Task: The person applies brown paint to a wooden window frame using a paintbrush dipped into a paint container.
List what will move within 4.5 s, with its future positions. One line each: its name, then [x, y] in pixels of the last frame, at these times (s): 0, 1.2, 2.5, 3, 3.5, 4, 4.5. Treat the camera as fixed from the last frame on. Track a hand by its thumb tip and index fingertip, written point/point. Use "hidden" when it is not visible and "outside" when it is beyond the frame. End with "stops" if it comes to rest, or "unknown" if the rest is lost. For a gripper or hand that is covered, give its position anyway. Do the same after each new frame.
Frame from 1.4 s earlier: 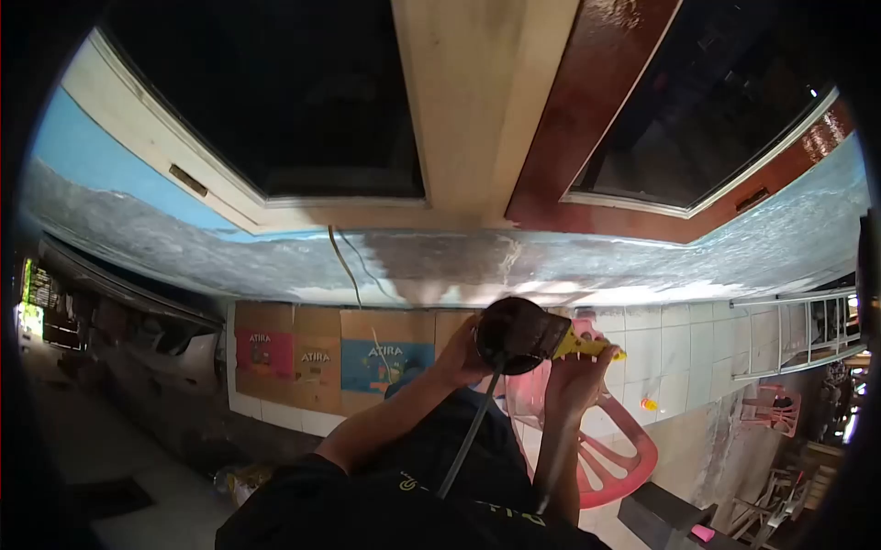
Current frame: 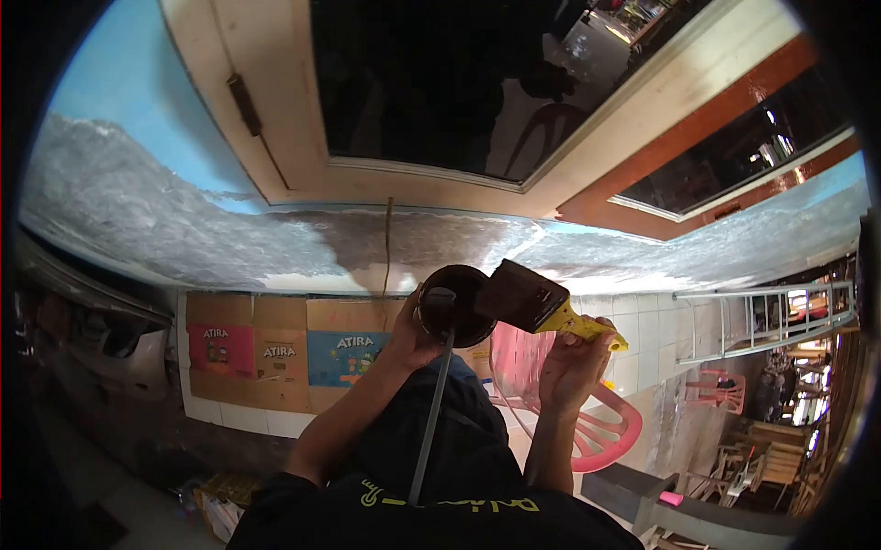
paintbrush with yellow handle: [553, 312] [531, 277] [648, 213] [653, 195] [672, 195] [696, 191] [714, 180]
open paint can with stirring rod: [456, 307] [441, 291] [441, 287] [446, 282] [448, 280] [449, 277] [452, 271]
left hand: [419, 287]/[453, 287] [401, 279]/[434, 275] [400, 276]/[432, 269] [405, 273]/[436, 263] [408, 272]/[439, 261] [410, 269]/[441, 259] [414, 263]/[445, 254]
right hand: [613, 336]/[599, 319] [568, 316]/[545, 302] [669, 269]/[673, 246] [678, 253]/[684, 230] [694, 255]/[699, 232] [713, 252]/[719, 229] [731, 251]/[736, 224]

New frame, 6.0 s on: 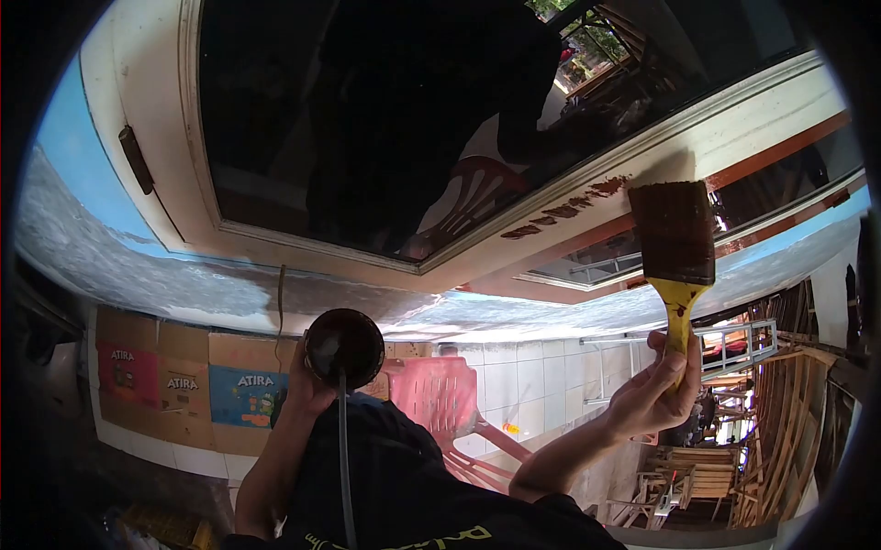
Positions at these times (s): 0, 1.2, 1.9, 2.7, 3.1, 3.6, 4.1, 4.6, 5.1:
paintbrush with yellow handle: [677, 278] [705, 254] [738, 243] [756, 249] [762, 262] [739, 269] [767, 217] [773, 221] [775, 221]
right hand: [683, 358]/[692, 330] [709, 338]/[721, 312] [740, 330]/[747, 307] [746, 345]/[755, 325] [746, 353]/[754, 340] [750, 354]/[752, 332] [793, 314]/[798, 290] [795, 315]/[800, 295] [799, 316]/[802, 298]

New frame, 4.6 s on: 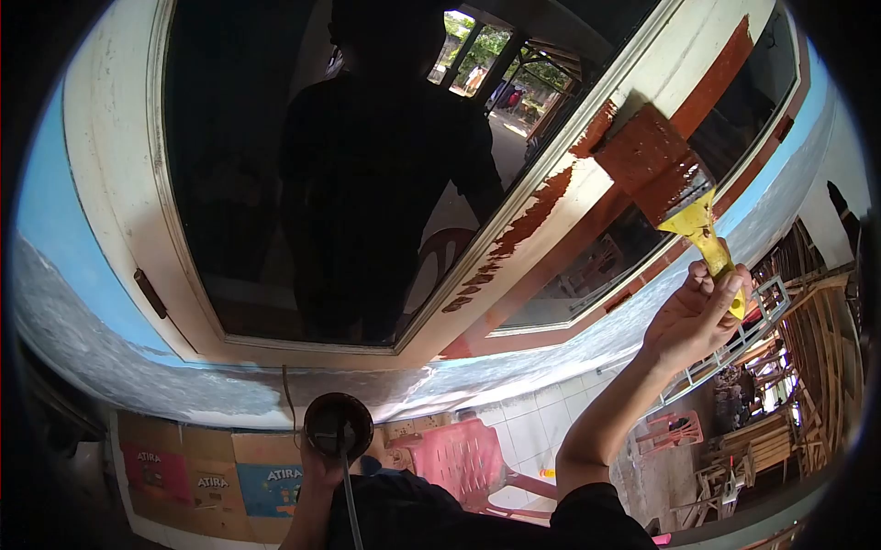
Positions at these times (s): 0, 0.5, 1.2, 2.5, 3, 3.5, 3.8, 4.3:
paintbrush with yellow handle: [683, 206] [684, 206] [674, 206] [687, 203] [687, 228] [687, 230] [685, 224] [678, 223]
right hand: [736, 284]/[739, 261] [741, 282]/[741, 263] [740, 279]/[731, 264] [748, 269]/[744, 257] [744, 289]/[742, 277] [741, 291]/[741, 279] [738, 281]/[737, 269] [735, 286]/[734, 273]

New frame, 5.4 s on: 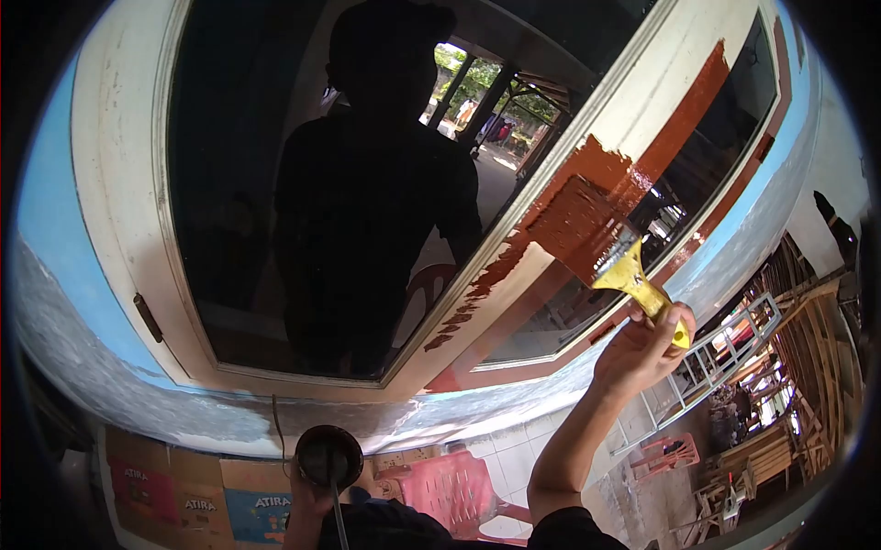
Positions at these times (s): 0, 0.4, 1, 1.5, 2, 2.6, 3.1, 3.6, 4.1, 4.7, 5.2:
paintbrush with yellow handle: [613, 263] [623, 273] [596, 287] [602, 293] [625, 301] [647, 308] [637, 324] [566, 317] [572, 315] stops
right hand: [677, 316]/[678, 303] [679, 331]/[682, 320] [658, 341]/[665, 332] [659, 347]/[665, 338] [672, 360]/[667, 342] [684, 363]/[668, 351] [682, 376]/[673, 358] [630, 363]/[638, 351] stops

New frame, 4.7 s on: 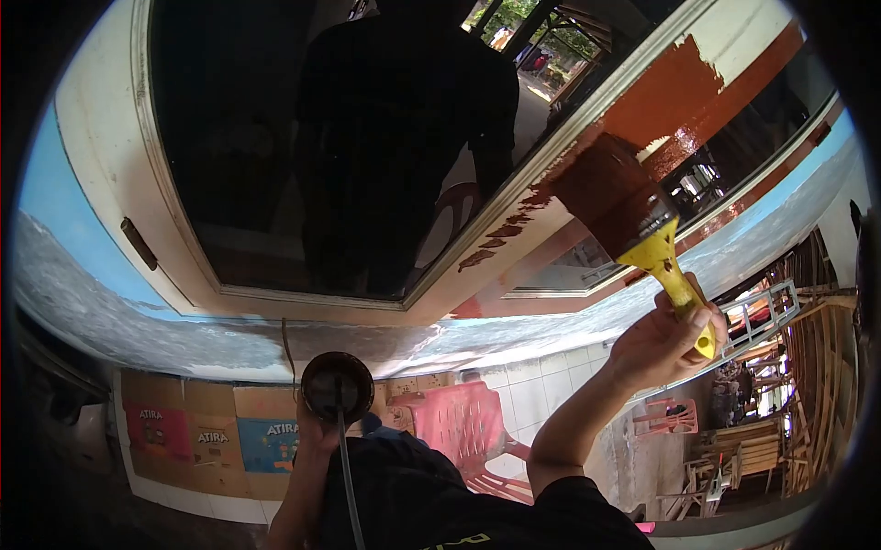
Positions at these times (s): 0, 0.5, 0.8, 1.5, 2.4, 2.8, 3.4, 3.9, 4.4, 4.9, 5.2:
paintbrush with yellow handle: [644, 239] [635, 239] [636, 245] [626, 261] [643, 265] [646, 262] [654, 283] [503, 346] [411, 389] [367, 398] [340, 397]
open paint can with stirring rod: [337, 388] [337, 387] [336, 388] [340, 390] [337, 389] [336, 389] [341, 392] [337, 396] [320, 408] stops
left hand: [301, 382]/[330, 370] [300, 383]/[329, 371] [301, 383]/[328, 371] [304, 384]/[332, 372] [301, 384]/[331, 372] [303, 384]/[330, 373] [304, 387]/[335, 375] [298, 395]/[327, 384] [282, 405]/[311, 394] stops
right hand: [708, 319]/[711, 305] [701, 317]/[708, 307] [699, 321]/[703, 308] [681, 331]/[689, 323] [696, 337]/[703, 331] [705, 339]/[710, 331] [709, 343]/[695, 327] [573, 375]/[558, 357] [478, 413]/[480, 396] [419, 422]/[423, 409] [390, 422]/[391, 409]

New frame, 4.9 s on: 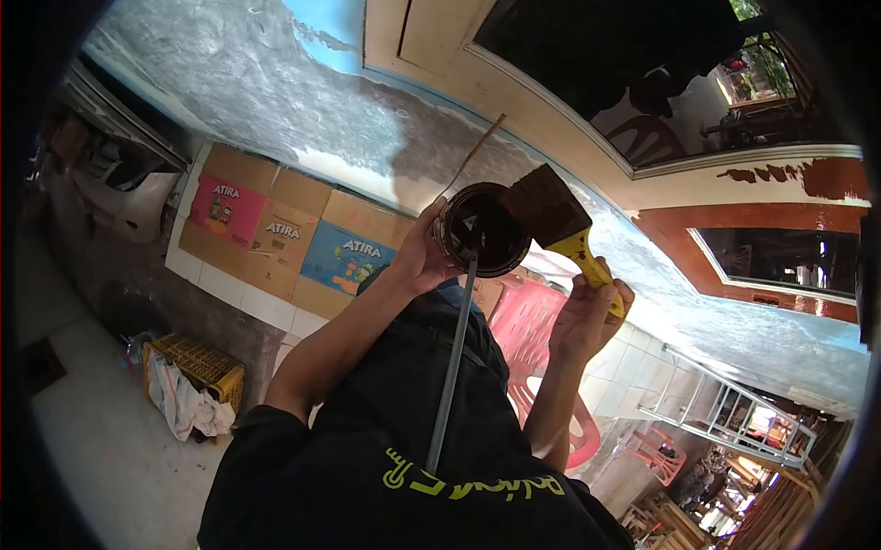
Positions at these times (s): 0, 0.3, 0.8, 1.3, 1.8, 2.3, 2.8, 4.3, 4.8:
paintbrush with yellow handle: [567, 238] [536, 222] [531, 214] [522, 203] [518, 199] [532, 181] [663, 222] [628, 227] [741, 278]
left hand: [435, 202]/[472, 211] [437, 206]/[471, 213] [434, 201]/[467, 213] [429, 197]/[465, 209] [435, 202]/[470, 212] [440, 207]/[471, 221] [443, 198]/[478, 208] [445, 191]/[476, 204] [459, 193]/[491, 200]
right hand: [610, 290]/[617, 279] [579, 274]/[585, 263] [569, 266]/[575, 256] [561, 257]/[569, 247] [557, 253]/[564, 245] [580, 237]/[584, 227] [697, 292]/[690, 272] [660, 291]/[667, 284] [757, 350]/[759, 342]

